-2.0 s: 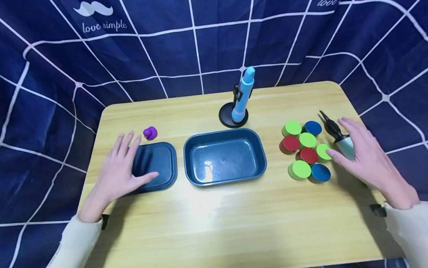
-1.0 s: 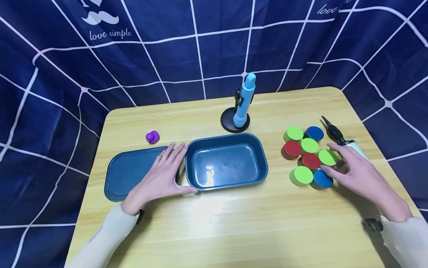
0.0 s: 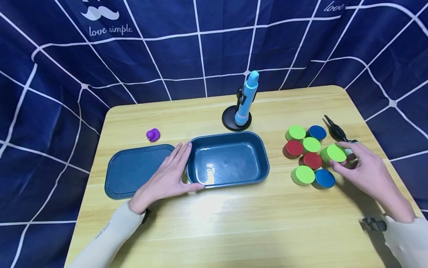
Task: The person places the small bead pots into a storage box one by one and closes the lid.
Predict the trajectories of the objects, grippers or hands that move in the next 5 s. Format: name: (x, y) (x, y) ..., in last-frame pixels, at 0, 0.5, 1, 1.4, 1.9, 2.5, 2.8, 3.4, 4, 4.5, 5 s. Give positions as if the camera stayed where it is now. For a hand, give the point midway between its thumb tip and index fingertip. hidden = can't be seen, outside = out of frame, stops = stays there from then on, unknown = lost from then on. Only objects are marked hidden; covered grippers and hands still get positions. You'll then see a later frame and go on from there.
green bead pot: (334, 155) (329, 145) (302, 139) (274, 139) (244, 142) (219, 148) (211, 151) (202, 153) stops
right hand: (344, 155) (337, 145) (310, 139) (281, 139) (250, 141) (223, 149) (215, 151) (211, 152) (220, 148) (252, 141) (278, 144)

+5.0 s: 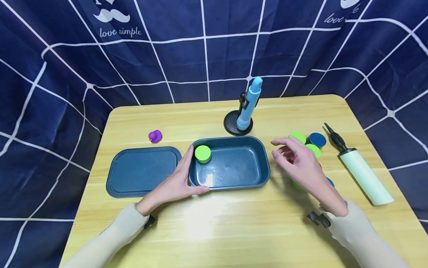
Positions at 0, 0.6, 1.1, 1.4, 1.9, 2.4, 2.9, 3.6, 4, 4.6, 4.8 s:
green bead pot: (296, 184) (296, 184) (296, 184) (296, 184) (308, 179) (304, 179) (298, 178) (300, 169) (289, 157) (254, 150) (245, 149)
right hand: (279, 148) (303, 162) (315, 177) (317, 180) (316, 182) (311, 180) (302, 178) (302, 168) (292, 157) (259, 150) (250, 149)

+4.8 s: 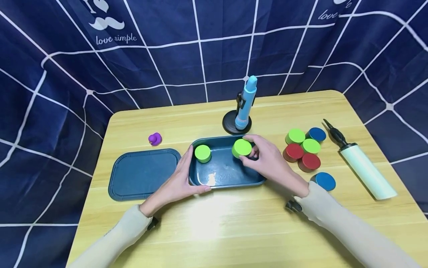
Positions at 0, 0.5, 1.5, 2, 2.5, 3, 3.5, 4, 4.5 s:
green bead pot: (242, 149) (227, 152) (218, 152) stops
right hand: (248, 148) (232, 152) (225, 152) (235, 148) (264, 146) (294, 153) (320, 166) (331, 178) (332, 181)

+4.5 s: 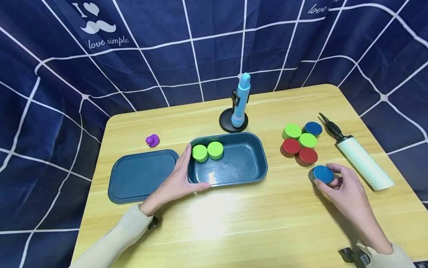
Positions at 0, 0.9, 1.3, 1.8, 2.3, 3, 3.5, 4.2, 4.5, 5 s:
blue bead pot: (322, 175) (314, 168) (297, 155) (268, 144) (248, 143) (232, 149) stops
right hand: (330, 174) (322, 168) (304, 156) (274, 144) (254, 143) (238, 148) (238, 148) (244, 148) (250, 149) (274, 145)

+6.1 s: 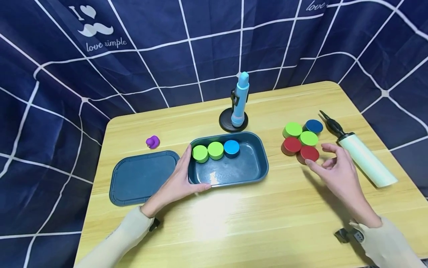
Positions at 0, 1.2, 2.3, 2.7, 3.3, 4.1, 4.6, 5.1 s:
red bead pot: (308, 155) (312, 156) (284, 149) (266, 147) (250, 150) (247, 149) stops
right hand: (323, 154) (320, 158) (291, 149) (273, 147) (256, 151) (254, 150) (254, 148) (261, 146)

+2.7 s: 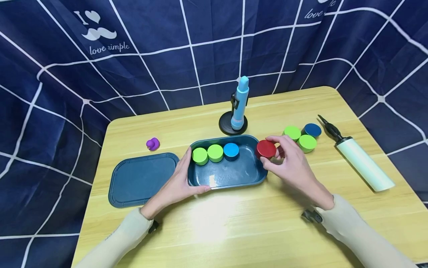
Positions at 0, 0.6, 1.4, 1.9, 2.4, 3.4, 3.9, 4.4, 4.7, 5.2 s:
red bead pot: (265, 150) (250, 153) (246, 152) stops
right hand: (272, 150) (255, 153) (254, 153) (253, 151) (260, 149) (309, 140) (318, 141) (313, 141) (314, 141) (318, 142)

